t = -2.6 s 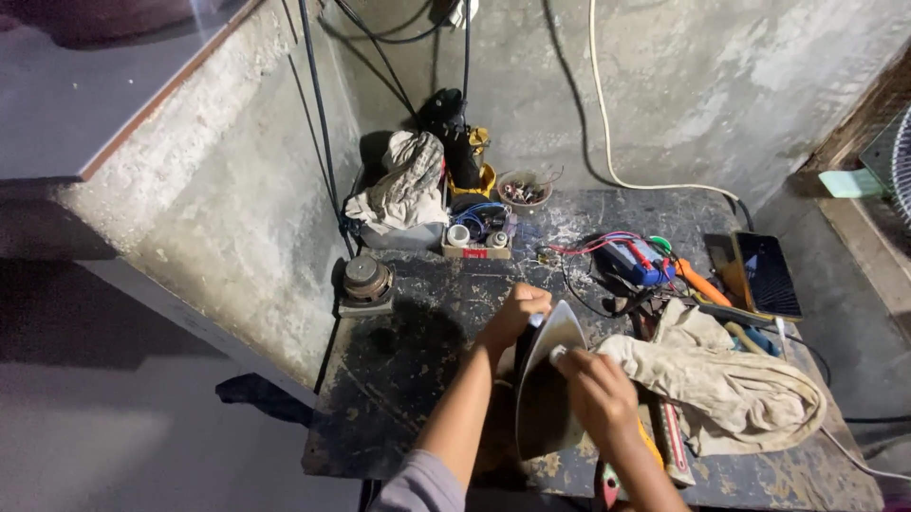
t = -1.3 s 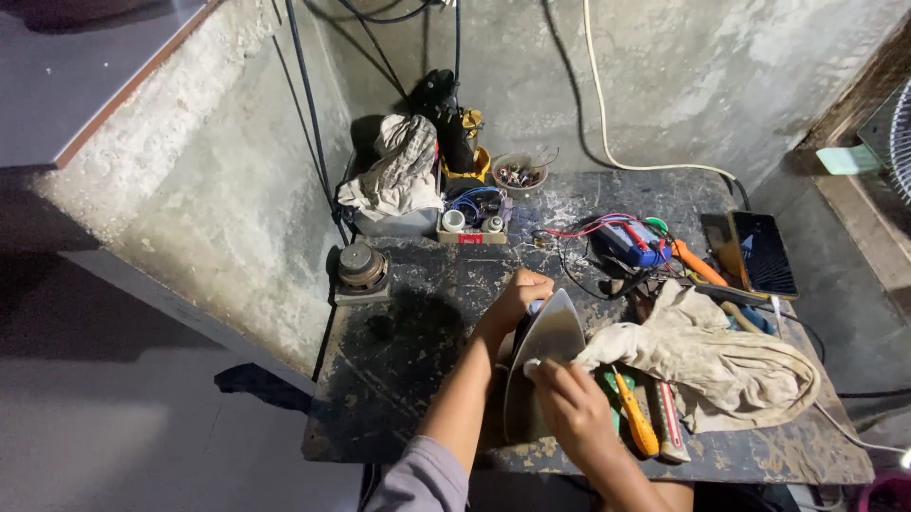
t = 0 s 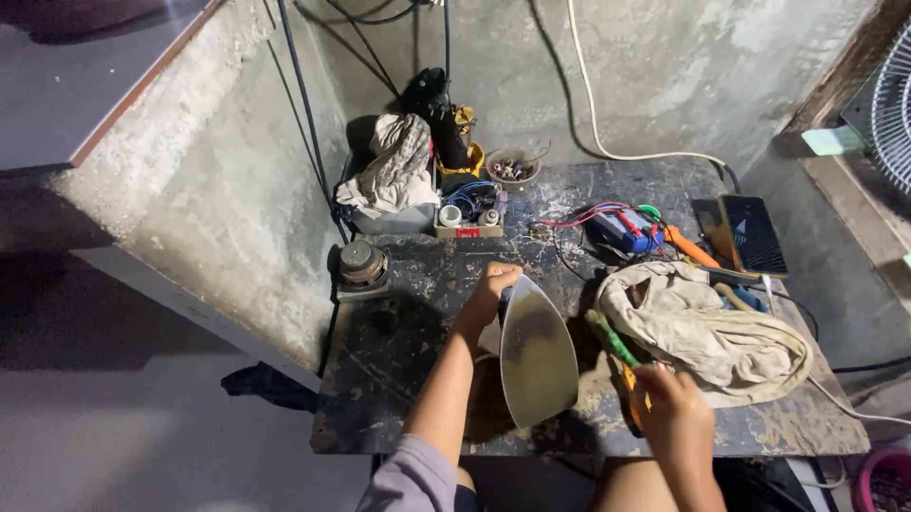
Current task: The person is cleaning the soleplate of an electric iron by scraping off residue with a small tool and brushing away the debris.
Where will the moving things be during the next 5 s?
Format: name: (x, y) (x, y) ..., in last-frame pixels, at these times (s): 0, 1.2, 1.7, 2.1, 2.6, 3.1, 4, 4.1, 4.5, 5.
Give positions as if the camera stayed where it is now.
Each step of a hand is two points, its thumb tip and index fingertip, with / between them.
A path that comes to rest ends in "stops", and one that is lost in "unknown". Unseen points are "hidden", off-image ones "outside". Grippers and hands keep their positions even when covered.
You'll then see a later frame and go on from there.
electric iron: (537, 353) (530, 339) (533, 340) (530, 348) (530, 342) (535, 354) (534, 357) (531, 348) (524, 348) (517, 348)
green paintbrush with red tip: (615, 344) (568, 416) (555, 357) (548, 318) (574, 421) (570, 294) (599, 312) (589, 324) (613, 458) (586, 299)
left hand: (525, 270)/(505, 291) (518, 272)/(504, 289) (530, 271)/(517, 289) (520, 266)/(515, 283) (528, 269)/(519, 289) (529, 275)/(534, 273) (532, 279)/(518, 290) (523, 277)/(513, 288) (515, 279)/(496, 288) (500, 269)/(492, 289)
right hand: (634, 389)/(633, 371) (611, 460)/(595, 433) (580, 370)/(570, 353) (557, 382)/(561, 360) (620, 452)/(600, 437) (591, 338)/(589, 321) (622, 352)/(622, 331) (613, 373)/(612, 351) (635, 480)/(632, 461) (610, 394)/(619, 352)

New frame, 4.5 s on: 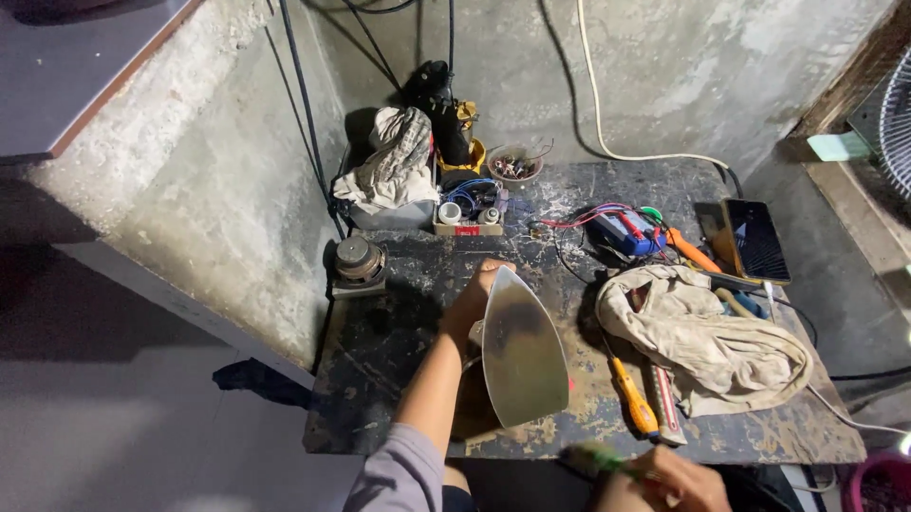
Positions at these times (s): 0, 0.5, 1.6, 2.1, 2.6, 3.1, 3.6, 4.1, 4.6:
electric iron: (522, 350) (515, 350) (532, 341) (533, 337) (530, 336) (532, 335) (530, 326) stops
green paintbrush with red tip: (609, 464) (585, 301) stops
yellow-handled screwdriver: (628, 387) hidden (578, 388) (552, 371) (537, 376) (539, 370) (539, 361) (531, 345) (534, 340)
left hand: (515, 279)/(496, 288) (500, 270)/(491, 289) (517, 265)/(508, 289) (518, 267)/(509, 292) (516, 263)/(504, 284) (520, 260)/(508, 283) (517, 256)/(511, 283) (523, 254)/(514, 278) (490, 305)/(480, 325)
right hand: (632, 487)/(629, 467) (607, 398)/(618, 356) (589, 428)/(592, 401) (555, 413)/(547, 381) (543, 419)/(535, 384) (545, 415)/(535, 379) (544, 406)/(534, 373) (533, 391)/(527, 352) (532, 385)/(528, 348)

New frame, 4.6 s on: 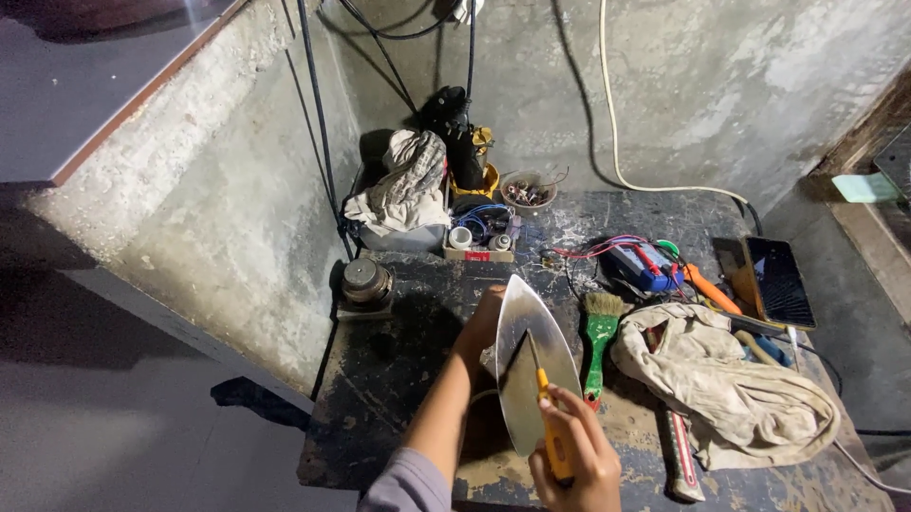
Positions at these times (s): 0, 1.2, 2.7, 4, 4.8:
yellow-handled screwdriver: (547, 400) (539, 421) (551, 420) (540, 412) (534, 406)
left hand: (499, 345)/(487, 366) (530, 315)/(530, 325) (526, 311)/(519, 326) (523, 314)/(519, 324) (507, 306)/(504, 315)
right hand: (542, 445)/(540, 404) (550, 463)/(535, 430) (555, 464)/(541, 430) (549, 452)/(528, 427) (535, 451)/(522, 418)

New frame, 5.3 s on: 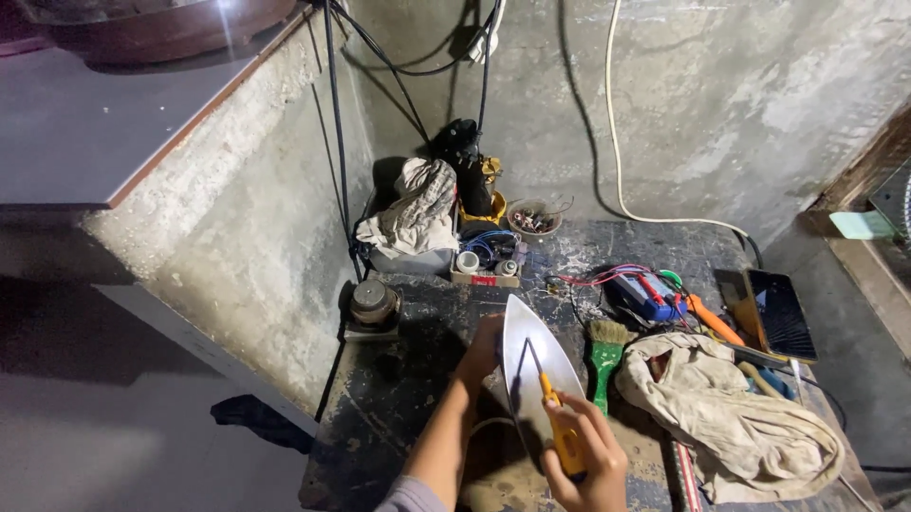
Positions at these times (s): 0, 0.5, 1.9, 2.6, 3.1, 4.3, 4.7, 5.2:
electric iron: (539, 377) (521, 368) (522, 383) (529, 382) (516, 368) stops
yellow-handled screwdriver: (551, 401) (557, 415) (571, 451) (573, 454) (581, 443) (539, 407) (531, 412) (541, 406)
left hand: (506, 317)/(507, 328) (481, 315)/(483, 330) (510, 318)/(503, 324) (519, 415)/(503, 364) (504, 370)/(504, 340) (511, 340)/(509, 341) stops
right hand: (553, 444)/(547, 412) (559, 449)/(553, 422) (566, 483)/(567, 465) (572, 482)/(578, 464) (574, 474)/(588, 449) (533, 434)/(537, 425) (531, 440)/(534, 435) (537, 432)/(538, 426)

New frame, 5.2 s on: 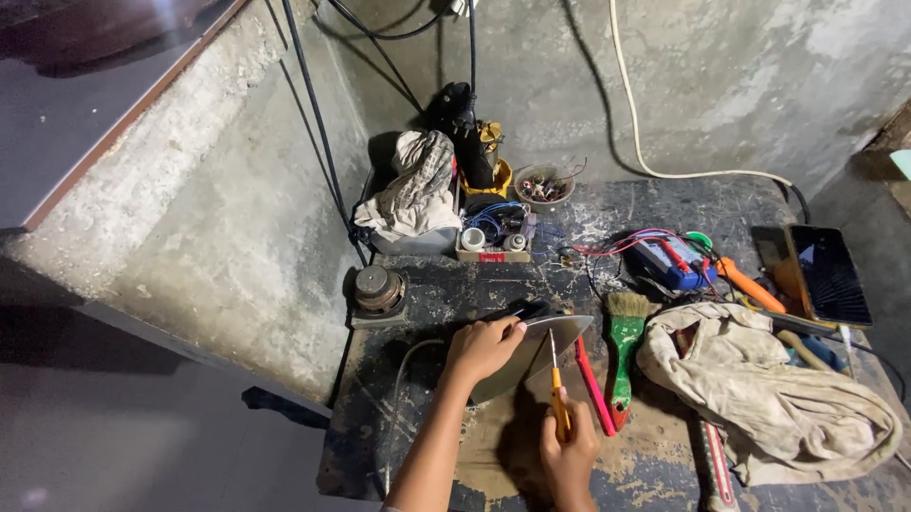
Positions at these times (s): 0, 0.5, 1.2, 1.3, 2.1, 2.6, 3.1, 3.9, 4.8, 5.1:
left hand: (521, 325)/(519, 328) (521, 325)/(519, 323) (520, 324)/(519, 324) (521, 325)/(520, 324) (519, 326)/(518, 326) (520, 325)/(518, 325) (520, 325)/(519, 326) (521, 326)/(519, 332) (531, 332)/(516, 331) (556, 331)/(535, 328)
right hand: (555, 417)/(556, 411) (552, 420)/(553, 417) (552, 414)/(553, 414) (550, 416)/(552, 415) (552, 412)/(553, 410) (551, 413)/(552, 410) (551, 416)/(552, 412) (554, 405)/(556, 399) (570, 402)/(575, 393) (569, 403)/(574, 397)

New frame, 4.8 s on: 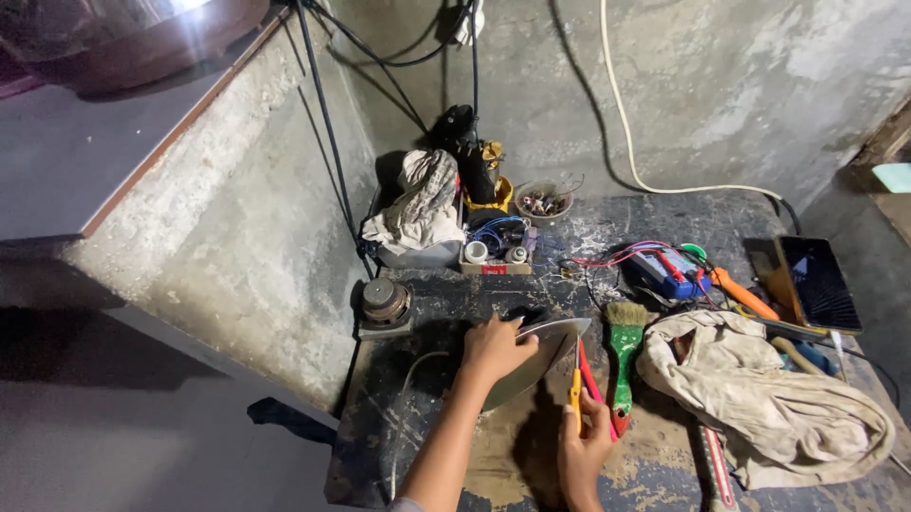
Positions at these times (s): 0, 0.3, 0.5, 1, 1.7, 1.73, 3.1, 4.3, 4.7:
yellow-handled screwdriver: (575, 393) (574, 391) (572, 389) (572, 390) (572, 391) (572, 391) (552, 395) (553, 394) (559, 390)
left hand: (534, 335)/(519, 335) (557, 336)/(538, 334) (553, 329)/(538, 333) (549, 333)/(546, 320) (557, 331)/(542, 334) (556, 331)/(540, 337) (535, 322)/(546, 317) stops
right hand: (572, 404)/(577, 396) (571, 405)/(576, 400) (569, 406)/(575, 398) (568, 407)/(575, 399) (568, 406)/(575, 397) (568, 406)/(575, 397) (549, 418)/(553, 406) (552, 412)/(554, 403) (554, 411)/(558, 401)

